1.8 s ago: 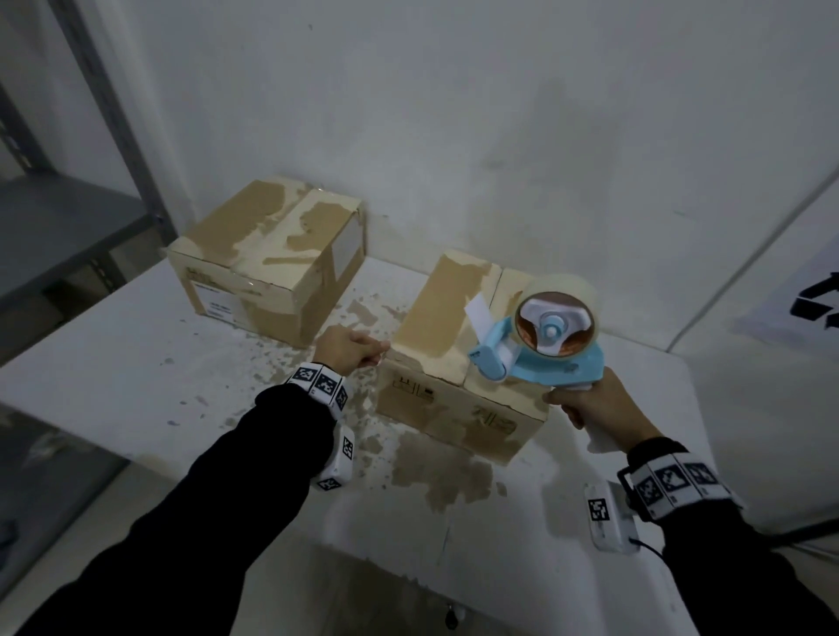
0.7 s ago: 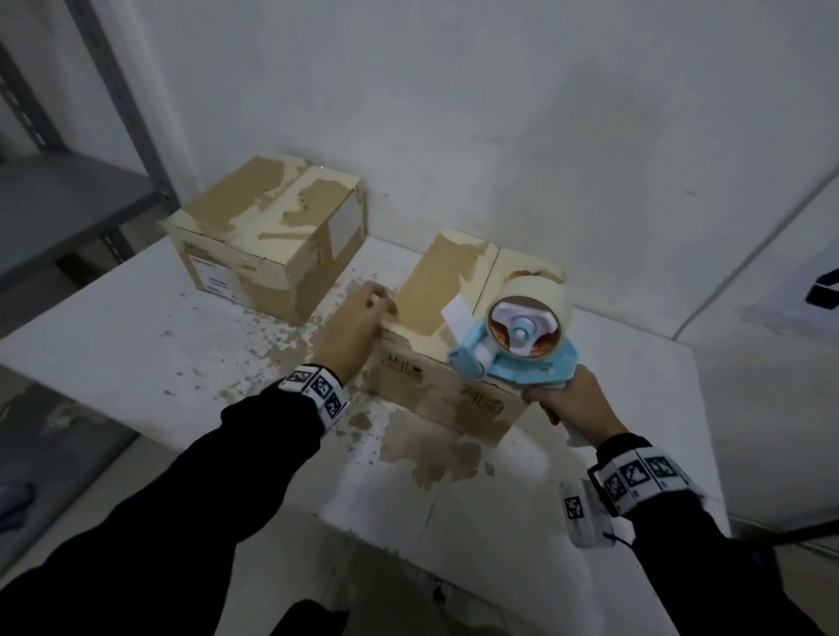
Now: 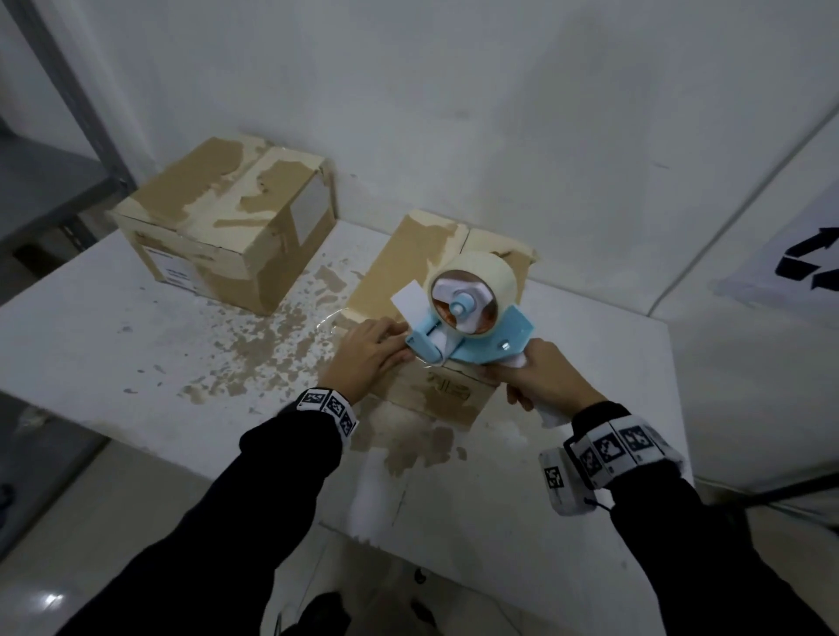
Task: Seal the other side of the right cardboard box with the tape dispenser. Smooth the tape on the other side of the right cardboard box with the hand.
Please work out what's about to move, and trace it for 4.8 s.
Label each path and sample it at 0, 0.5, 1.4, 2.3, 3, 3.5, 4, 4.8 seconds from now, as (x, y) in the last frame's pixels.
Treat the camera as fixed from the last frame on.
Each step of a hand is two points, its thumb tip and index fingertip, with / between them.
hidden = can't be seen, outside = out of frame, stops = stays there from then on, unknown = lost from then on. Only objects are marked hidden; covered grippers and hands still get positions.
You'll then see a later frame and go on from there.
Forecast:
blue and white tape dispenser: (465, 321) (497, 328) (525, 349) (558, 372) (596, 370) (576, 389) stops
left hand: (414, 345)/(406, 344) (411, 346)/(418, 331) (466, 371)/(462, 362) (468, 367)/(468, 351) (466, 367)/(470, 346) (466, 367)/(471, 346) (422, 324)/(436, 309) (363, 303)/(381, 293)
right hand: (480, 366)/(498, 378) (515, 374)/(539, 390) (539, 394)/(553, 397) (578, 416)/(586, 412) (574, 404)/(573, 410) (549, 394)/(557, 415) (527, 339)/(530, 337) (433, 353)/(456, 353)

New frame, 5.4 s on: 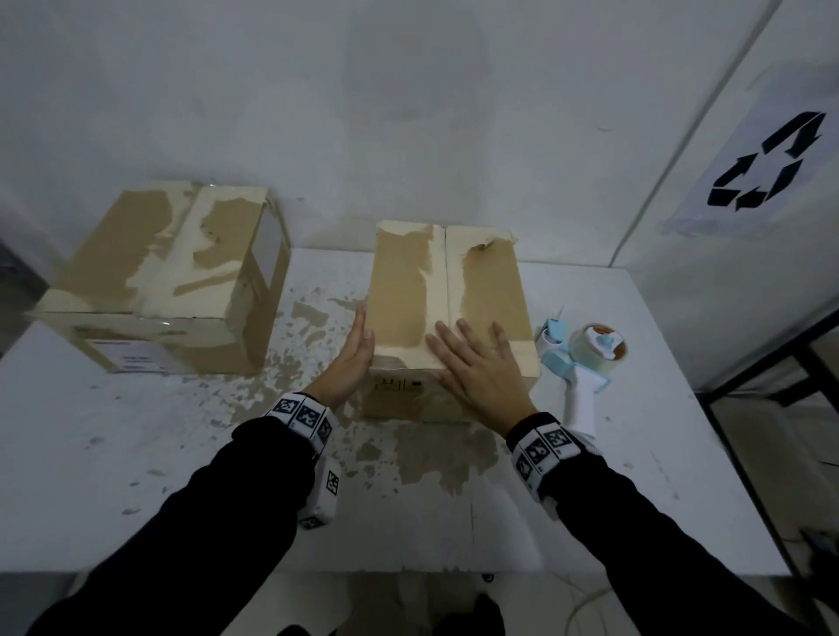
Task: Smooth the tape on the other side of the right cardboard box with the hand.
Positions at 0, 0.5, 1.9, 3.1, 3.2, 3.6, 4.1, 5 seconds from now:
cardboard box with torn surface and black print: (446, 320) (444, 318) (445, 321) (448, 323) (445, 320) (447, 322) (445, 322) (388, 283)
left hand: (374, 324)/(361, 300) (357, 379)/(368, 372) (359, 329)/(376, 332) (376, 326)/(367, 304) (375, 327)/(366, 304) (376, 326)/(369, 305) (377, 326)/(368, 305) (322, 321)/(318, 289)
right hand: (434, 364)/(432, 347) (406, 366)/(395, 337) (385, 369)/(379, 348) (421, 368)/(405, 341) (449, 360)/(434, 340) (430, 356)/(451, 348) (506, 350)/(517, 322) (430, 327)/(452, 277)

